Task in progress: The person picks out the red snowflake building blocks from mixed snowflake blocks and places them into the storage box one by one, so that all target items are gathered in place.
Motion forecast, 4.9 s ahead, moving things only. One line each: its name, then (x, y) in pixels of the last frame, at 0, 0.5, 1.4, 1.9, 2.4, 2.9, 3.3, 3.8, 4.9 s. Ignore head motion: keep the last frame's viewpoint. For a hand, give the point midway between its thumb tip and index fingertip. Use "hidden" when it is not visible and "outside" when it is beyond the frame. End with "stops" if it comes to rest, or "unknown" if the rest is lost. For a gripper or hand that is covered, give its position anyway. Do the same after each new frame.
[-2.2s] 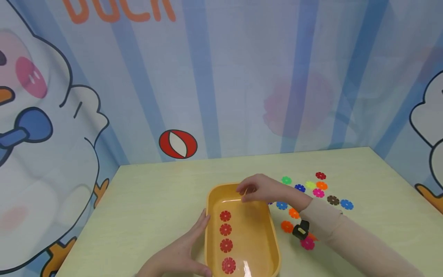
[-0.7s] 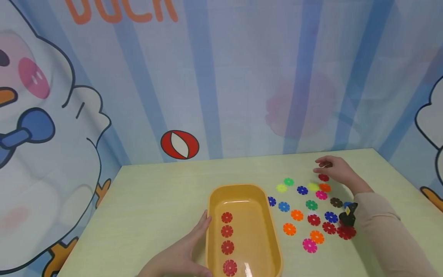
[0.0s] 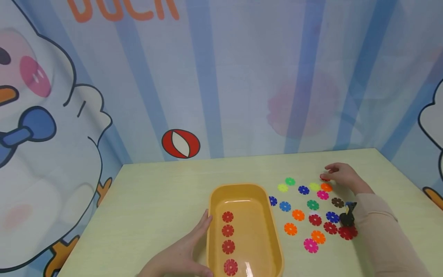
red snowflake block: (325, 177) (324, 176) (324, 175) (325, 174) (312, 168) (288, 168) (268, 182) (250, 211) (245, 261)
right hand: (315, 170) (315, 173) (316, 175) (316, 173) (305, 165) (283, 166) (266, 178) (249, 205) (241, 246)

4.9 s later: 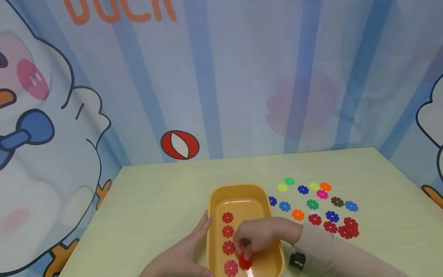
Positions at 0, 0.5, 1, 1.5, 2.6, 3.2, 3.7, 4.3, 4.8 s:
red snowflake block: (315, 219) (315, 219) (315, 219) (315, 219) (315, 219) (315, 219) (315, 219) (315, 219) (307, 214)
right hand: (241, 247) (243, 251) (243, 253) (245, 233) (299, 204) (304, 213) (305, 214) (306, 212) (299, 207)

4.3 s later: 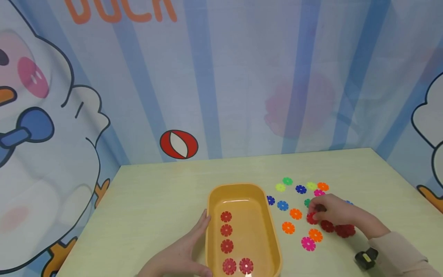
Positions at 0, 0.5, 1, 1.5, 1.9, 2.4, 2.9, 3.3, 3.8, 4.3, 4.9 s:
red snowflake block: (312, 218) (304, 213) (283, 215) (261, 223) (248, 230) (240, 239) (242, 244) stops
right hand: (304, 212) (297, 206) (278, 209) (258, 216) (245, 221) (237, 229) (237, 234) (237, 234) (237, 234) (236, 224) (268, 211)

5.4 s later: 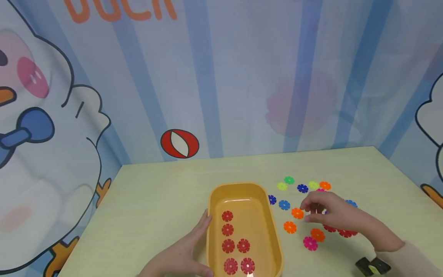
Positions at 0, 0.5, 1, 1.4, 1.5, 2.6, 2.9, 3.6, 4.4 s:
red snowflake block: (330, 228) (330, 228) (330, 228) (329, 225) (329, 225) (328, 225) (328, 224) (324, 220) (280, 209)
right hand: (296, 210) (312, 215) (316, 219) (316, 220) (316, 220) (317, 220) (316, 219) (314, 213) (276, 202)

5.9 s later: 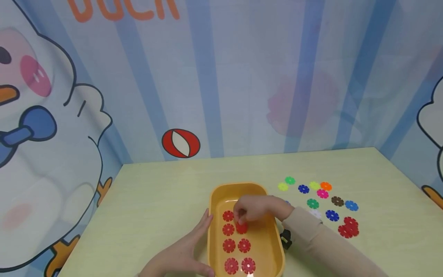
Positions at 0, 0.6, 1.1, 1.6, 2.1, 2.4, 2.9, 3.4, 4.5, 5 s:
right hand: (237, 217) (236, 218) (241, 210) (269, 208) (298, 210) (312, 212) (329, 216) (336, 220) stops

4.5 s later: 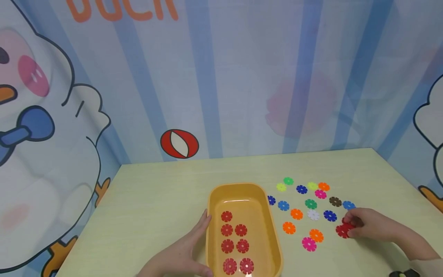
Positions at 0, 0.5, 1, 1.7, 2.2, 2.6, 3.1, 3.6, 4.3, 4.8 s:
red snowflake block: (349, 228) (349, 227) (347, 225) (337, 223) (304, 211) (282, 206) (252, 207) (240, 210) (239, 216) (239, 217)
right hand: (335, 221) (335, 221) (336, 219) (326, 215) (298, 203) (277, 199) (249, 198) (237, 202) (235, 206) (235, 206)

